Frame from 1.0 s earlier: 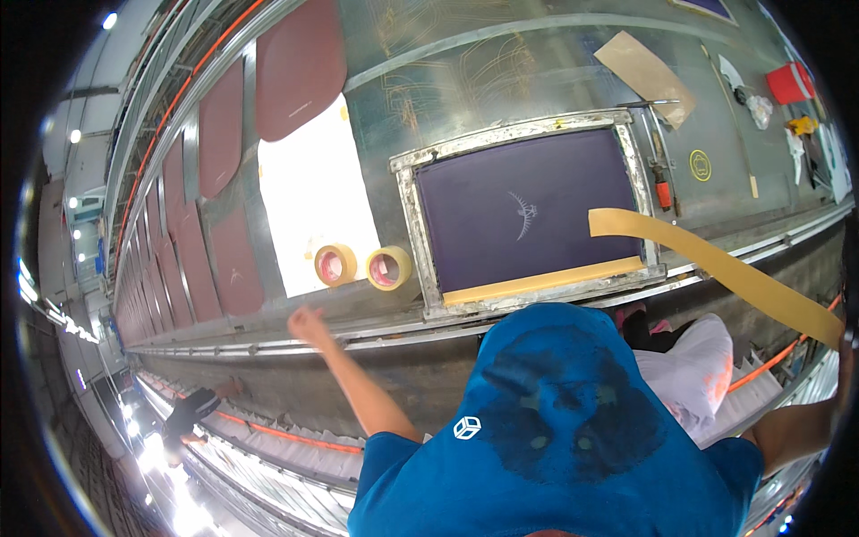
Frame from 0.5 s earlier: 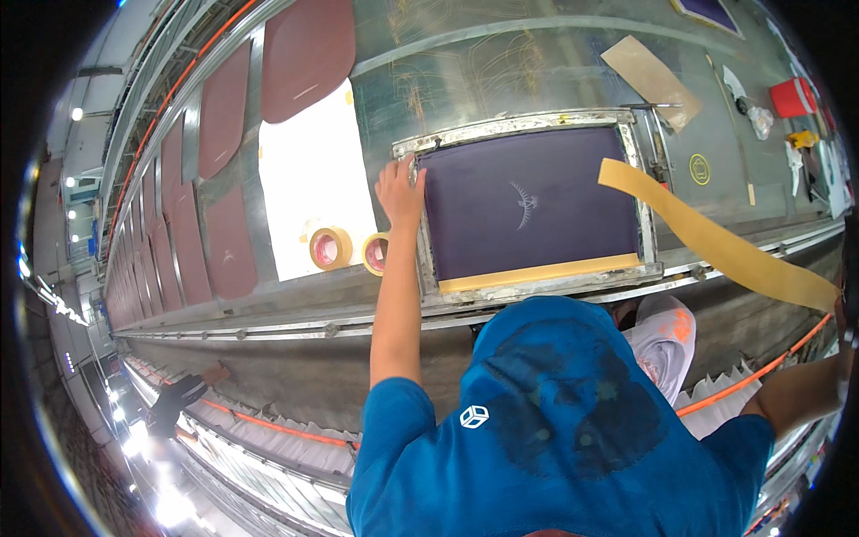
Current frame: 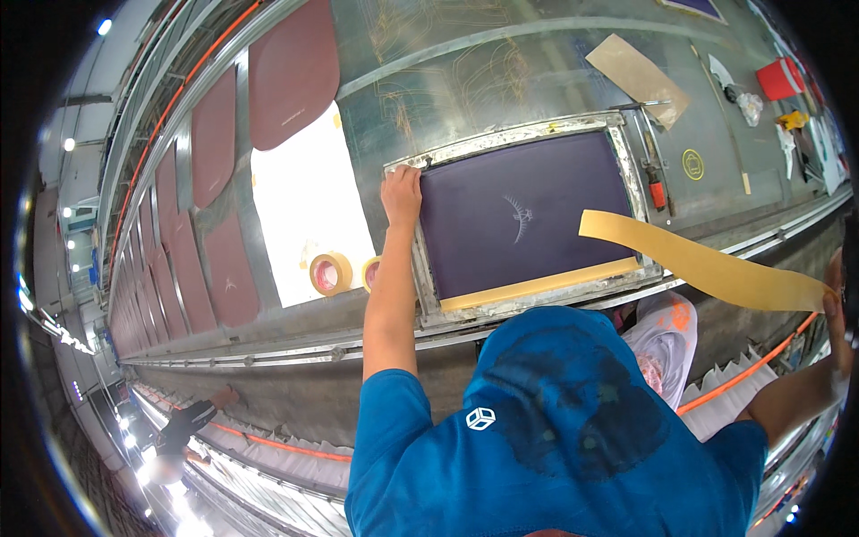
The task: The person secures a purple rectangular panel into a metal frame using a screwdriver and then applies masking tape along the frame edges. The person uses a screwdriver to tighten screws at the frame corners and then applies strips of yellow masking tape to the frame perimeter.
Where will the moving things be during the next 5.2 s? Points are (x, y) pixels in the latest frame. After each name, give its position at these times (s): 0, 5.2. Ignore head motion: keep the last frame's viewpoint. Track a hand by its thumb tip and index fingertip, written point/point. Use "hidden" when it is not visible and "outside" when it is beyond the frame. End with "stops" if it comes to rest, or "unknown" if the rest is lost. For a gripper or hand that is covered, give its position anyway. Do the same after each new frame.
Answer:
strip of yellow masking tape: (705, 266) (734, 205)
left hand: (417, 172)/(416, 170) (360, 417)/(355, 417)

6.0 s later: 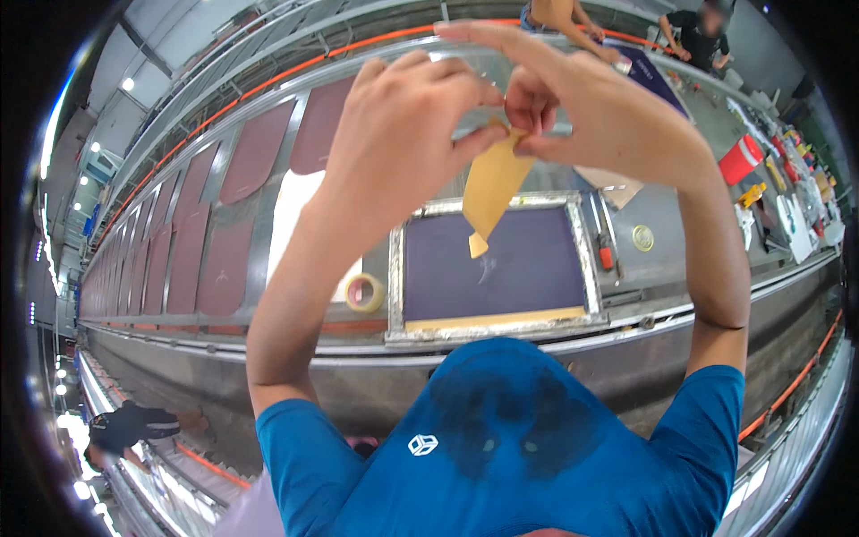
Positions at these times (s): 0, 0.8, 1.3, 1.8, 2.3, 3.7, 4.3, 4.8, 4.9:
strip of yellow masking tape: (491, 188) (423, 74) (435, 154) (493, 234) (486, 227) stops
left hand: (492, 133)/(485, 102) outside (274, 116)/(278, 114) (402, 245)/(398, 236) (407, 234)/(401, 234) (406, 228)/(404, 227) stops
right hand: (526, 151)/(458, 53) (531, 240)/(514, 188) (574, 219)/(570, 208) (576, 223)/(577, 220) (566, 221)/(570, 218) (565, 216)/(569, 211) stops

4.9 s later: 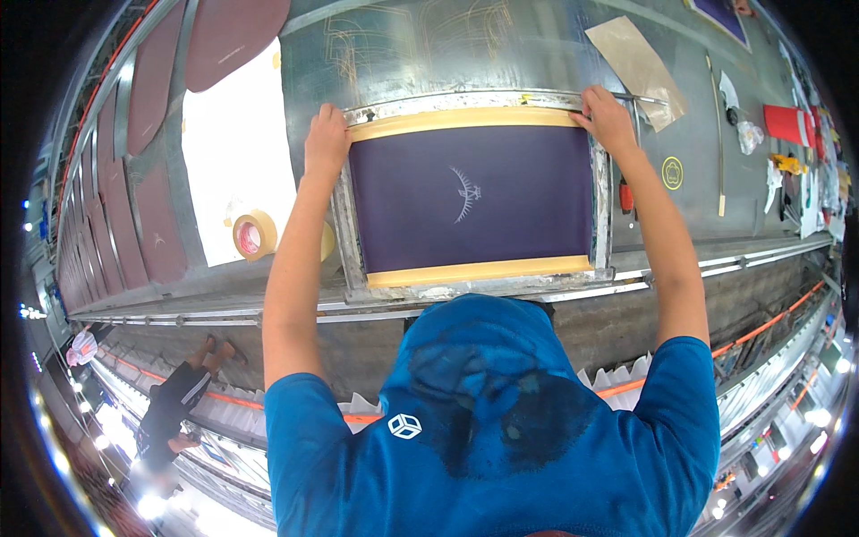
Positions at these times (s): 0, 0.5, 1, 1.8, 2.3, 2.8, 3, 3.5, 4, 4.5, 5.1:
strip of yellow masking tape: (466, 117) (462, 117) (466, 120) (458, 121) (460, 121) (471, 113) (452, 114) (411, 116) (465, 119) (466, 122) (472, 126)
left hand: (345, 128)/(339, 122) (442, 145)/(442, 126) (431, 139)/(429, 124) (343, 140)/(322, 130) (353, 146)/(329, 130) (355, 145)/(329, 131) (360, 141)/(339, 131) (350, 143)/(315, 131) (353, 144)/(316, 127) (377, 134)/(349, 108) (361, 129)/(360, 107)
right hand: (578, 118)/(585, 104) (482, 141)/(466, 126) (504, 139)/(488, 123) (461, 116)/(450, 85) (407, 118)/(385, 90) (370, 125)/(347, 96) (373, 124)/(355, 96) (420, 111)/(400, 80) (568, 108)/(561, 80) (551, 120)/(545, 85) (571, 118)/(565, 93)

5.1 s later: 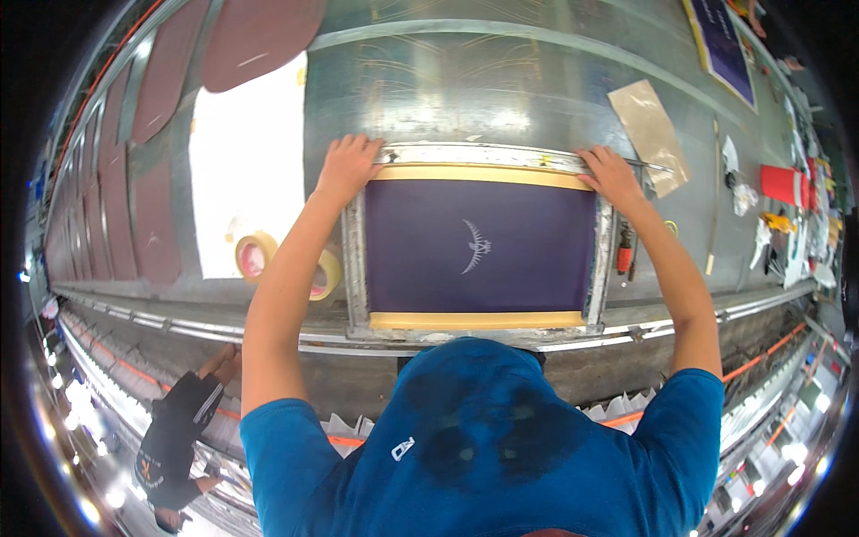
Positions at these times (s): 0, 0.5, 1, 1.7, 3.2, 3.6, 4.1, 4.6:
strip of yellow masking tape: (483, 173) (479, 166) (479, 171) (459, 165) (548, 208) stops
metal frame with purple screen: (478, 246) (478, 246) (478, 246) (474, 241) (480, 181) (472, 194) stops
pale yellow tape roll: (322, 275) (322, 275) (322, 275) (322, 275) (322, 275) (344, 268) (306, 272) (306, 272)
left hand: (376, 165)/(377, 143) (371, 153)/(376, 141) (432, 166)/(420, 138) (370, 249)/(353, 223) (371, 281)/(348, 264) (351, 285)/(340, 273) (286, 271)/(271, 260) (286, 279)/(274, 268)
right hand: (580, 177)/(577, 151) (589, 169)/(576, 148) (496, 167)/(500, 137) (540, 167)/(554, 145) (552, 252)/(579, 239) (436, 304)/(436, 268) (494, 326)/(491, 307) (437, 336)/(427, 314)

